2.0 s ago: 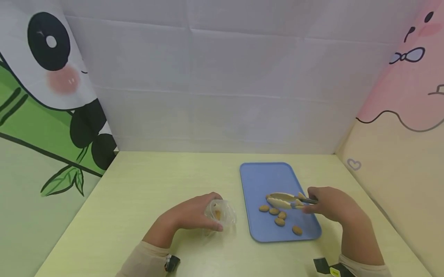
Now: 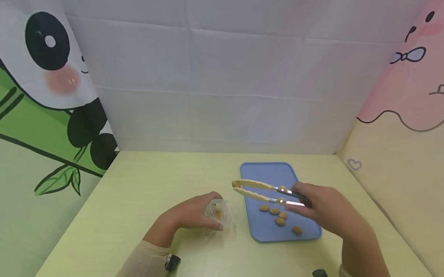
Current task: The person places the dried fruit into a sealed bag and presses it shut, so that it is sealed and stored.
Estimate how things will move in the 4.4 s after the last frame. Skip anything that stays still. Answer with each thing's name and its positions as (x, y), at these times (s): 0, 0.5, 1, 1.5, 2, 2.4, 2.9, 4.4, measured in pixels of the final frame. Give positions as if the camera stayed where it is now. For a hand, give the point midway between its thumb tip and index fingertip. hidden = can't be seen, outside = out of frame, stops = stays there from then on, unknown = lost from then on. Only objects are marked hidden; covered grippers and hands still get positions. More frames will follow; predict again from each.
cream-tipped metal tongs: (271, 193) (262, 203) (272, 198) (280, 193) (288, 200) (288, 205) (287, 207) (288, 187)
brown almond: (237, 184) (227, 197) hidden hidden hidden hidden hidden hidden
brown almond: (264, 209) (264, 209) (264, 209) (264, 209) (264, 209) (264, 209) (265, 207) (260, 178)
right hand: (284, 205) (274, 214) (279, 209) (289, 205) (298, 211) (297, 212) (297, 213) (298, 199)

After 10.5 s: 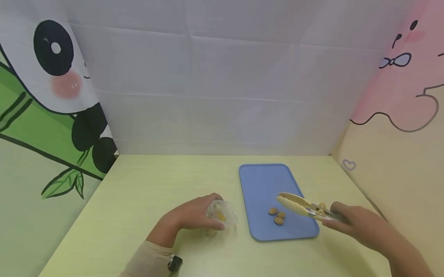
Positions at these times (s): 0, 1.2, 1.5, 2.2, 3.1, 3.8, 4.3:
cream-tipped metal tongs: (311, 209) (272, 199) (259, 200) (272, 190) (284, 187) (300, 199) (295, 210)
brown almond: (282, 197) (243, 190) (241, 214) stops
right hand: (322, 220) (284, 211) (273, 210) (282, 202) (286, 197) (306, 210) (303, 217)

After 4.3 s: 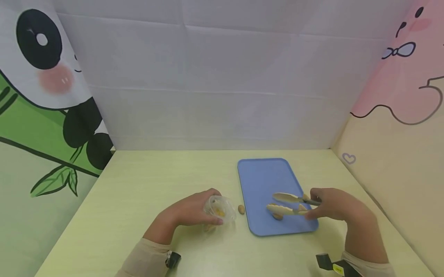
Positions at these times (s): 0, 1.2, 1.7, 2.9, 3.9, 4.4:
cream-tipped metal tongs: (295, 205) (292, 190) (288, 181) (252, 201) (271, 186) (284, 181)
brown almond: (271, 206) (267, 183) (262, 170) (220, 201) hidden hidden
right hand: (303, 211) (300, 199) (298, 194) (264, 211) (279, 199) (288, 193)

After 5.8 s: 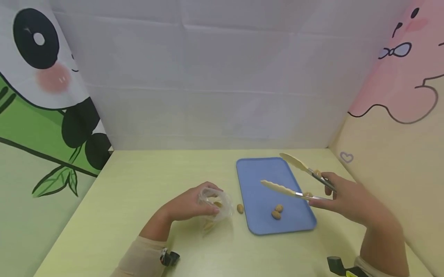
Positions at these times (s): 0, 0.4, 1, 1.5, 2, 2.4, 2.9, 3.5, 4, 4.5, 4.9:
cream-tipped metal tongs: (303, 183) (314, 194) (309, 208) (305, 209) (304, 205) (299, 196) (287, 193) (260, 201) (262, 197) (284, 191) (298, 195)
brown almond: (279, 209) (279, 209) (279, 209) (278, 206) (278, 198) (271, 186) (254, 182) (226, 195) hidden hidden hidden
right hand: (308, 194) (316, 201) (314, 214) (312, 216) (310, 212) (307, 206) (292, 204) (268, 209) (270, 207) (288, 200) (304, 206)

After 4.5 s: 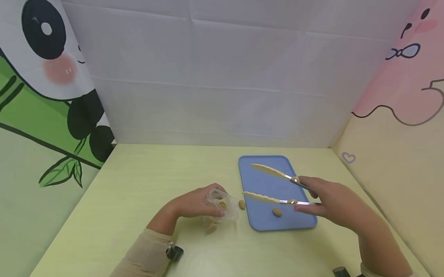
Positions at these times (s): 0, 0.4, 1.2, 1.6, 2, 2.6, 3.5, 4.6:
cream-tipped metal tongs: (285, 189) (299, 194) (302, 214) (300, 217) (302, 216) (293, 195) (260, 192) (286, 168)
brown almond: (277, 212) (277, 212) (277, 212) (275, 210) (275, 209) (265, 185) (230, 184) hidden
right hand: (289, 198) (304, 205) (309, 224) (310, 225) (311, 223) (302, 207) (273, 202) (289, 184)

